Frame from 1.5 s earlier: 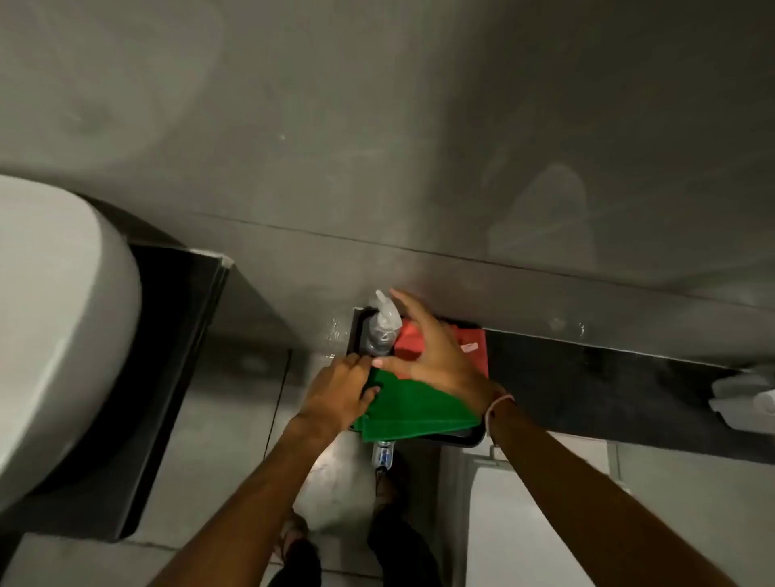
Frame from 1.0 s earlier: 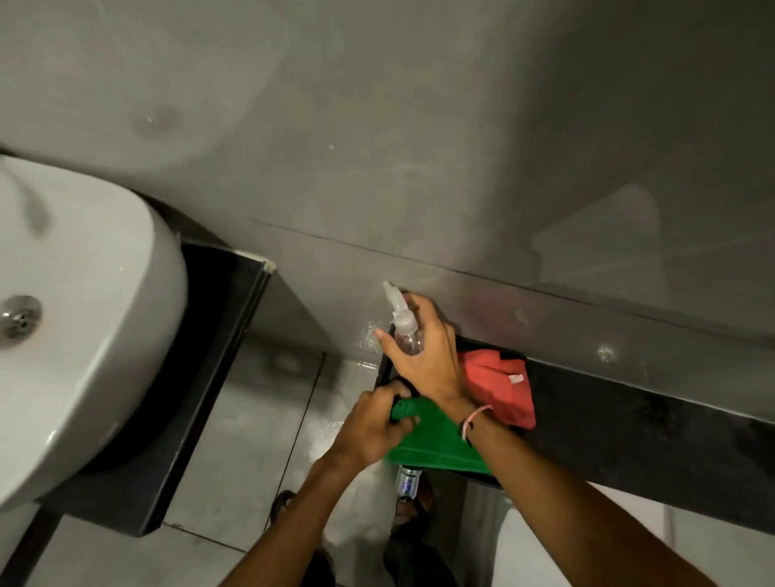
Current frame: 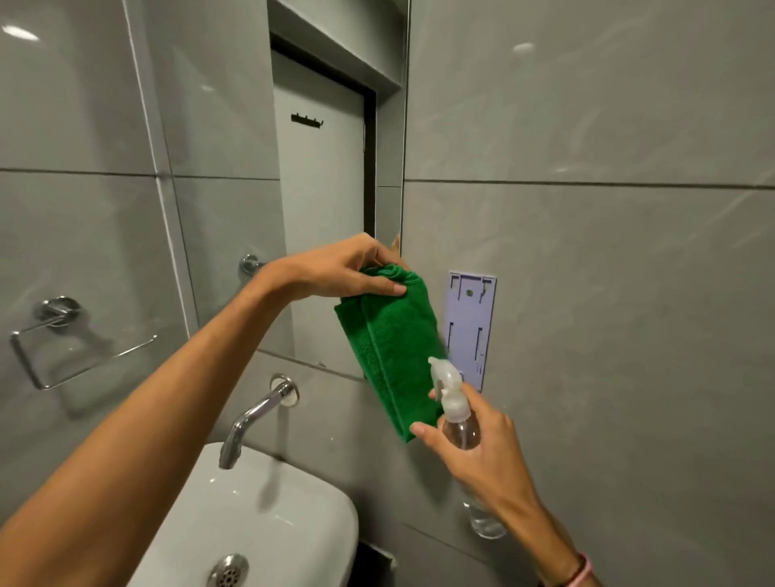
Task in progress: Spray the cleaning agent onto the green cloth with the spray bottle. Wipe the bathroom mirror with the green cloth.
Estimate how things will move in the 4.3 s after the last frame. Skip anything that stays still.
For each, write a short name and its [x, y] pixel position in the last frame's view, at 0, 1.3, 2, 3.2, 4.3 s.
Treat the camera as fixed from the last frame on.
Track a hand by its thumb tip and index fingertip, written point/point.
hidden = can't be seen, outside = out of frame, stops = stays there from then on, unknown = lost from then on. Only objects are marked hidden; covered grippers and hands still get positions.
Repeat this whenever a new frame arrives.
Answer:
clear spray bottle: [464, 443] outside outside hidden hidden
green cloth: [395, 349] [441, 564] [433, 557] outside [231, 325]
left hand: [400, 289]/[407, 295] [445, 522]/[451, 522] [441, 514]/[451, 513] outside [224, 315]/[206, 315]
right hand: [411, 428]/[430, 411] outside outside [457, 30]/outside [402, 55]/outside

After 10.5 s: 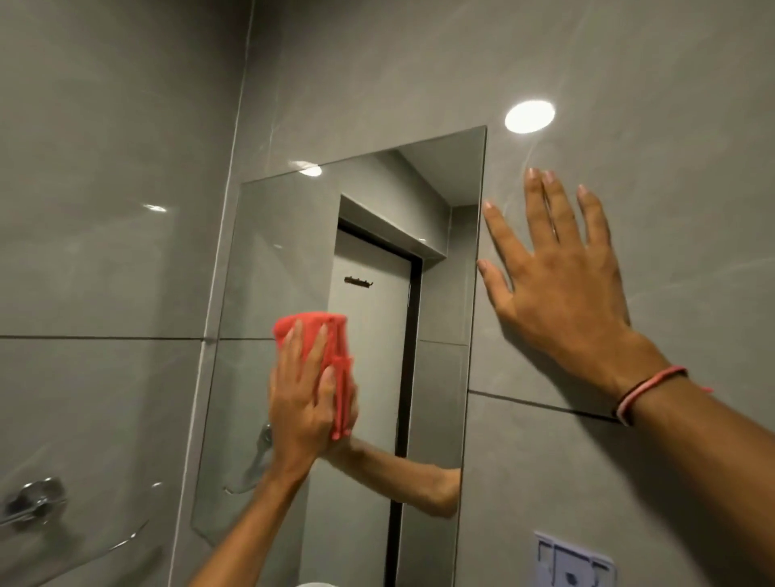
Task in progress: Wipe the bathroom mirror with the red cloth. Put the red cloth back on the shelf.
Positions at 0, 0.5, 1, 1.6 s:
red cloth: [315, 361] [371, 545] [503, 139] outside
left hand: [327, 371]/[311, 333] [374, 515]/[331, 506] [525, 129]/[493, 76] outside
right hand: [485, 258]/[498, 189] [483, 263]/[498, 196] [656, 115]/[654, 83] outside

